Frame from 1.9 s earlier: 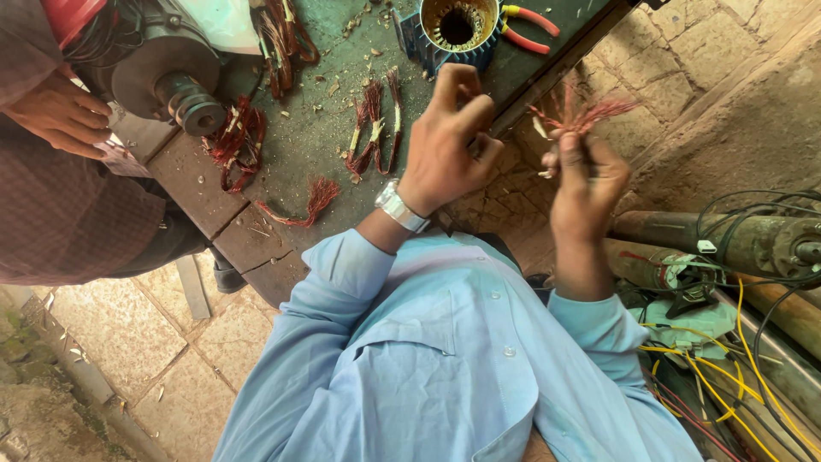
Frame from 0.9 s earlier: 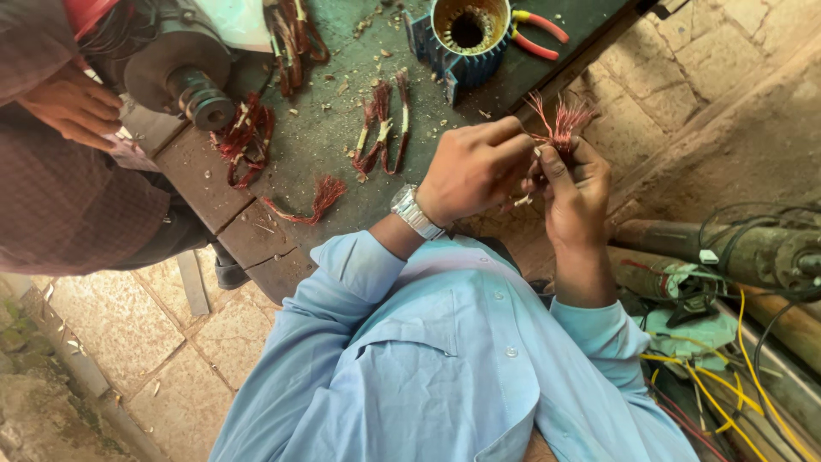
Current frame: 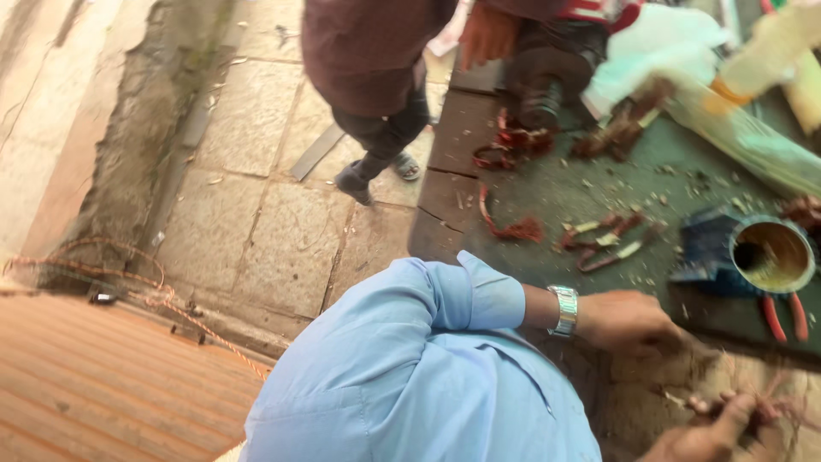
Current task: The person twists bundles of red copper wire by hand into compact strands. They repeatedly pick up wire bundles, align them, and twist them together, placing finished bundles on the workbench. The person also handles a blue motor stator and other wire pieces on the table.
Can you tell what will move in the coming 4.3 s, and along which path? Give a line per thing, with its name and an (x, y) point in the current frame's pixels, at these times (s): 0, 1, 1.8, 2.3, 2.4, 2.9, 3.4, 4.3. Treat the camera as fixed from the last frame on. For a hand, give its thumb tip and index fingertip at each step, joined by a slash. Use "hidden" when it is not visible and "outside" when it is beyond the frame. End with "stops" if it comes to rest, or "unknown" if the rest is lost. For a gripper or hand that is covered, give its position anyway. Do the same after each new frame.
bundle of red copper wire: (754, 409) (681, 316) (664, 311) (637, 287) (646, 295) (658, 296) (661, 280) (695, 296)
left hand: (656, 358)/(697, 350) (676, 337)/(688, 344) (674, 333)/(684, 317) (656, 313)/(661, 304) (655, 314)/(666, 305) (659, 312)/(686, 267) (659, 305)/(689, 237) (681, 306)/(705, 255)
right hand: (746, 393)/(742, 394) (650, 327)/(653, 319) (668, 326)/(660, 310) (655, 331)/(666, 320) (655, 328)/(675, 321) (668, 343)/(693, 325) (681, 327)/(692, 311) (702, 313)/(702, 319)

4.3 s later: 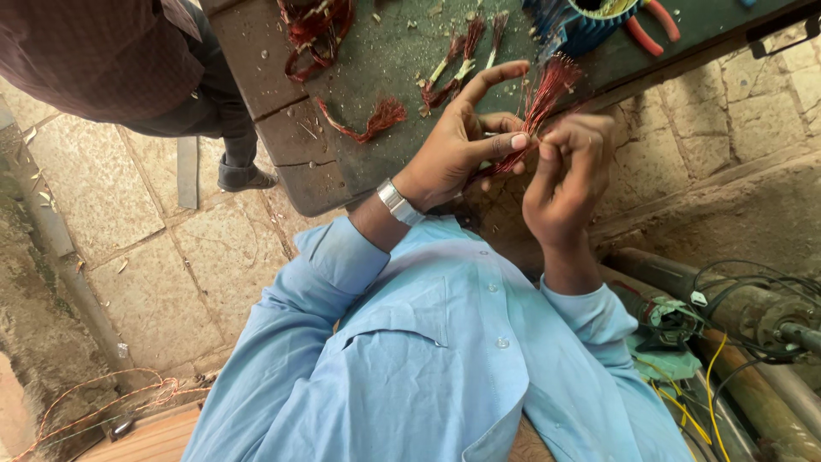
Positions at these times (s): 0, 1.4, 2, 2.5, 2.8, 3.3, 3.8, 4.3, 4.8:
bundle of red copper wire: (534, 118) (535, 107) (530, 109) (525, 111) (529, 110) (530, 102) (510, 102) (518, 96) (521, 98)
left hand: (524, 141)/(525, 62) (537, 126)/(558, 133) (531, 148)/(532, 159) (532, 151)/(539, 141) (532, 145)/(538, 136) (530, 133)/(534, 102) (526, 130)/(522, 110) (531, 129)/(543, 120) (538, 132)/(551, 123)
right hand: (547, 133)/(551, 138) (537, 136)/(546, 129) (547, 151)/(576, 116) (535, 148)/(547, 124) (544, 142)/(552, 145) (548, 144)/(551, 149) (535, 148)/(542, 148) (546, 146)/(551, 149) (553, 150)/(557, 154)

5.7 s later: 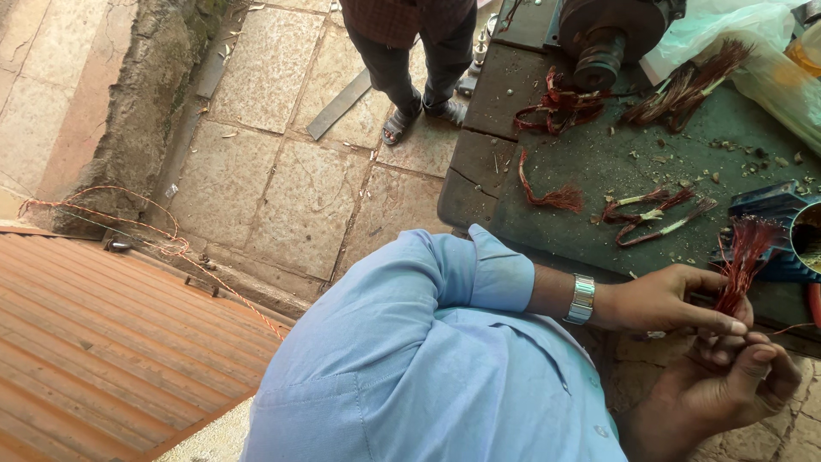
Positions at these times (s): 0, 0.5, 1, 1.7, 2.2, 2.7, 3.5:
bundle of red copper wire: (736, 282) (719, 250) (768, 284) (804, 347) (805, 349) (792, 331) (761, 326)
left hand: (733, 327)/(738, 325) (718, 307)/(721, 300) (761, 333)/(767, 319) (786, 382)/(797, 373) (785, 394)/(791, 390) (768, 382)/(777, 365) (742, 370)/(747, 355)
right hand: (759, 352)/(764, 348) (741, 315)/(749, 308) (777, 352)/(783, 342) (799, 400)/(809, 387) (818, 413)/(813, 407) (790, 393)/(791, 376) (779, 387)/(778, 393)

